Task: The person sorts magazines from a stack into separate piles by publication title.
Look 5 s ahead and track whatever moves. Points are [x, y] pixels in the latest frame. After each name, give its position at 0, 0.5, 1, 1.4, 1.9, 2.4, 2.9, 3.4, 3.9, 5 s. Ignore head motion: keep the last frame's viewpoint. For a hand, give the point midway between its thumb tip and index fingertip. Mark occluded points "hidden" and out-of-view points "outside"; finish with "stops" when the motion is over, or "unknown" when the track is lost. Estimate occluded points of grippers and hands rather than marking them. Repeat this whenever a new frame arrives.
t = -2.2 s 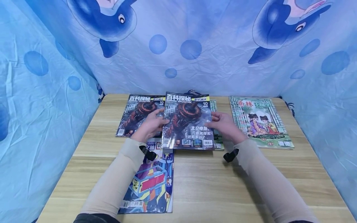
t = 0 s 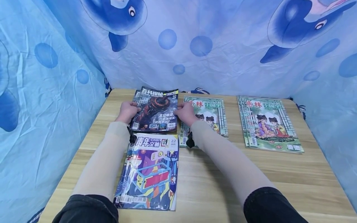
left hand: [134, 106] [133, 110] [132, 112] [133, 112] [131, 108] [145, 101] [161, 105] [169, 110] [172, 115] [174, 118]
right hand: [172, 108] [172, 111] [171, 112] [171, 111] [175, 108] [184, 105] [198, 106] [213, 110] [223, 116] [227, 121]

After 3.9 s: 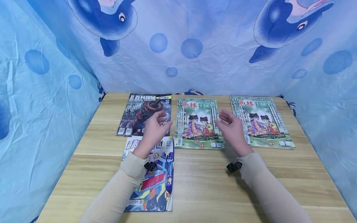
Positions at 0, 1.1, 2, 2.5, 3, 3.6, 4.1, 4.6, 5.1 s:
left hand: [165, 116] [167, 119] [172, 117] [174, 115] [176, 115] stops

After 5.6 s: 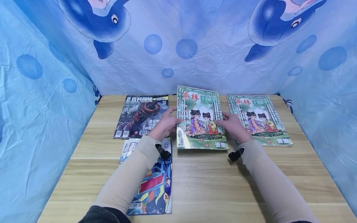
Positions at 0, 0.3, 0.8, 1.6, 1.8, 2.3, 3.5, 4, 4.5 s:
green magazine with two cartoon girls: [200, 118] [206, 118] [213, 118] [229, 117] [234, 117] [251, 116] [262, 119] stops
left hand: [177, 113] [182, 115] [188, 114] [205, 112] [211, 112] [226, 112] [240, 125] stops
right hand: [216, 116] [222, 116] [230, 116] [247, 115] [251, 115] [266, 114] [280, 117] stops

